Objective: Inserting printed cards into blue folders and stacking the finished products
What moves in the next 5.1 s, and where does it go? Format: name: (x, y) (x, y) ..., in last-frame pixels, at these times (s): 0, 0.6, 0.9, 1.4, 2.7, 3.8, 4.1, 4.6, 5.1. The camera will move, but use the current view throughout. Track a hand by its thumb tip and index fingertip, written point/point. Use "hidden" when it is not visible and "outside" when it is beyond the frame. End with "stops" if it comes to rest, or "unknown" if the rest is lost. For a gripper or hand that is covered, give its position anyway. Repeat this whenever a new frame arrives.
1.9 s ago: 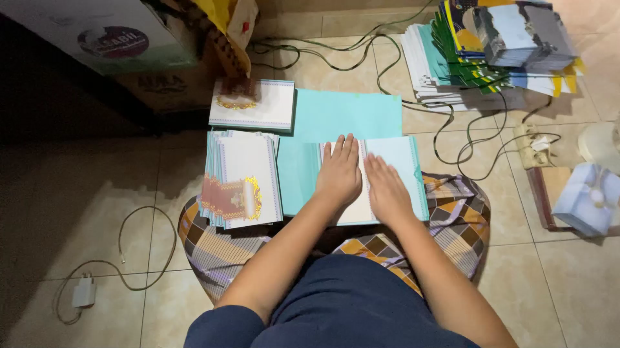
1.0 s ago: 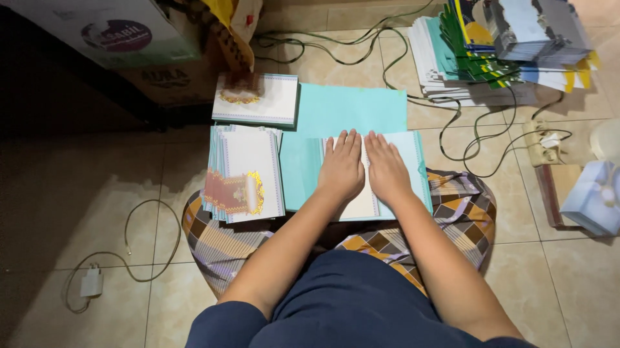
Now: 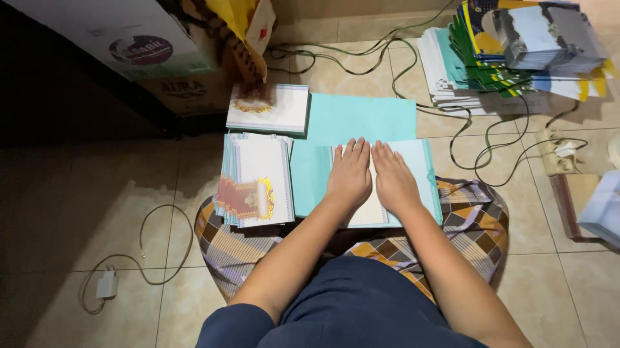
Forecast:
left hand: (365, 167)/(367, 144) (347, 160)/(347, 143) (380, 191)/(392, 174) (338, 180)/(311, 149) (361, 185)/(361, 158) (367, 168)/(371, 146) (367, 177)/(370, 154) (363, 180)/(365, 155) (366, 182)/(370, 158)
right hand: (382, 171)/(372, 149) (381, 213)/(387, 194) (398, 200)/(394, 200) (382, 203)/(398, 180) (379, 176)/(365, 152) (383, 210)/(377, 185) (382, 200)/(375, 175) (385, 210)/(377, 185) (379, 182)/(372, 158)

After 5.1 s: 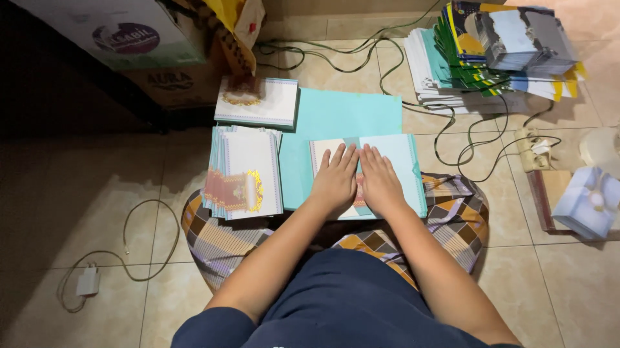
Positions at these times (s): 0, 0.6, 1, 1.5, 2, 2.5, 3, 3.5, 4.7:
left hand: (354, 175)/(358, 152) (357, 178)/(358, 155) (357, 175)/(360, 152) (356, 186)/(360, 163) (341, 172)/(345, 161) (354, 181)/(357, 177) (350, 181)/(352, 158) (356, 170)/(357, 149) (354, 163)/(352, 141)
right hand: (366, 175)/(360, 152) (370, 190)/(363, 169) (368, 181)/(363, 158) (369, 188)/(365, 165) (372, 200)/(375, 168) (385, 196)/(384, 175) (359, 208)/(364, 178) (367, 188)/(361, 167) (367, 174)/(359, 154)

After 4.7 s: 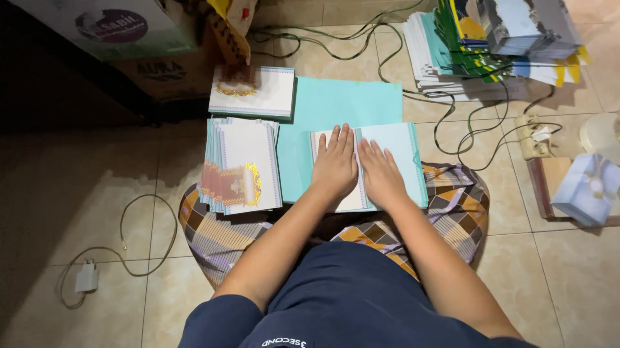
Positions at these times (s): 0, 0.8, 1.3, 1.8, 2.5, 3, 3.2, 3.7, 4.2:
cream and teal printed folding card: (340, 171) (339, 171) (328, 184) (254, 167) (244, 172) stops
cream and teal printed folding card: hidden hidden (365, 168) (365, 168) (370, 166) (351, 167) (347, 170) stops
left hand: (353, 155)/(351, 132) (352, 155)/(350, 133) (370, 216)/(369, 179) (237, 180)/(219, 148) (379, 182)/(381, 158) (321, 143)/(330, 131) (345, 147)/(338, 121) (362, 161)/(361, 138) (362, 159)/(359, 136)
right hand: (367, 166)/(358, 145) (364, 160)/(356, 139) (385, 146)/(377, 130) (409, 157)/(409, 141) (405, 184)/(427, 161) (366, 202)/(366, 177) (370, 195)/(365, 178) (374, 157)/(362, 136) (376, 174)/(367, 149)

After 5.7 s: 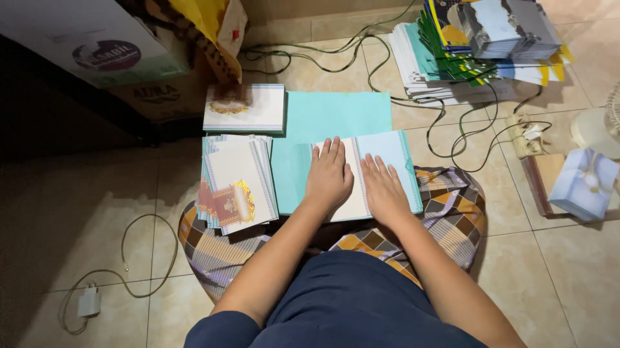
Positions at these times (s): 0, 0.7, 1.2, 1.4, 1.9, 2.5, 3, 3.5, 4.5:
left hand: (348, 166)/(342, 144) (347, 166)/(341, 144) (347, 166)/(341, 144) (347, 166)/(342, 144) (346, 166)/(340, 144) (346, 166)/(340, 144) (346, 166)/(341, 145) (347, 165)/(348, 142) (334, 165)/(330, 146)
right hand: (368, 181)/(361, 161) (368, 181)/(354, 161) (370, 193)/(357, 170) (370, 192)/(356, 170) (366, 182)/(358, 161) (361, 156)/(354, 137) (367, 220)/(368, 202) (373, 205)/(375, 188) (368, 191)/(368, 175)

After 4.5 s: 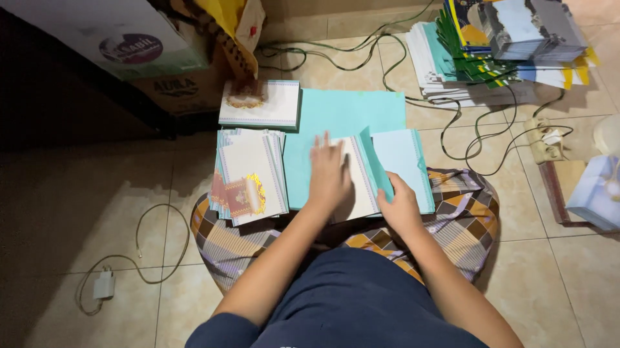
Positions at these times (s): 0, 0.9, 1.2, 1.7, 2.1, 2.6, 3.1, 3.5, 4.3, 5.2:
cream and teal printed folding card: (353, 178) (339, 183) (340, 182) (339, 183) (341, 182) (340, 183) (340, 182) (339, 185) (348, 180) (341, 183)
left hand: (346, 162)/(342, 143) (348, 169)/(344, 148) (349, 172)/(349, 152) (351, 173)/(349, 165) (350, 173)/(349, 166) (349, 174)/(347, 167) (348, 172)/(347, 167) (347, 171)/(349, 155) (364, 176)/(363, 176) (352, 172)/(351, 154)
right hand: (380, 190)/(380, 173) (378, 208)/(361, 185) (362, 166)/(346, 145) (376, 204)/(360, 180) (362, 162)/(347, 143) (378, 206)/(361, 183) (369, 181)/(354, 159) (369, 210)/(365, 186) (385, 203)/(380, 178) (366, 186)/(356, 166)

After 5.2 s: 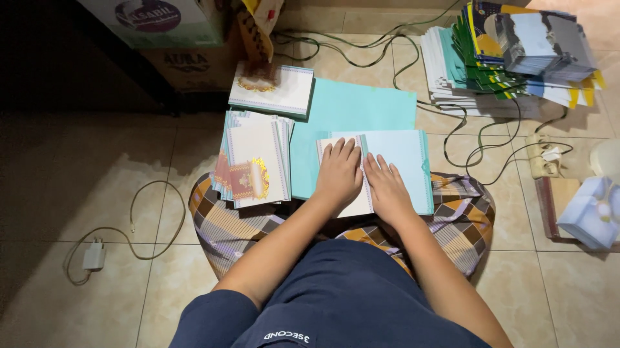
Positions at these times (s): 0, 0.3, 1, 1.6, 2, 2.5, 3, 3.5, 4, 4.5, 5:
cream and teal printed folding card: (346, 176) (345, 177) (344, 176) (345, 176) (344, 176) (345, 176) (344, 176) (344, 176) (346, 175) (342, 179) (301, 166)
left hand: (359, 166)/(359, 148) (356, 165)/(357, 146) (357, 165)/(358, 145) (356, 165)/(356, 148) (358, 167)/(357, 147) (355, 166)/(357, 147) (356, 165)/(356, 147) (356, 166)/(357, 148) (357, 165)/(358, 146) (377, 224)/(370, 192) (292, 180)/(290, 138)
right hand: (371, 181)/(363, 160) (376, 195)/(366, 172) (376, 201)/(367, 178) (375, 188)/(365, 166) (372, 171)/(362, 148) (376, 196)/(366, 173) (367, 158)/(361, 138) (375, 191)/(365, 169) (372, 169)/(366, 147) (387, 186)/(379, 167) (383, 189)/(381, 169)

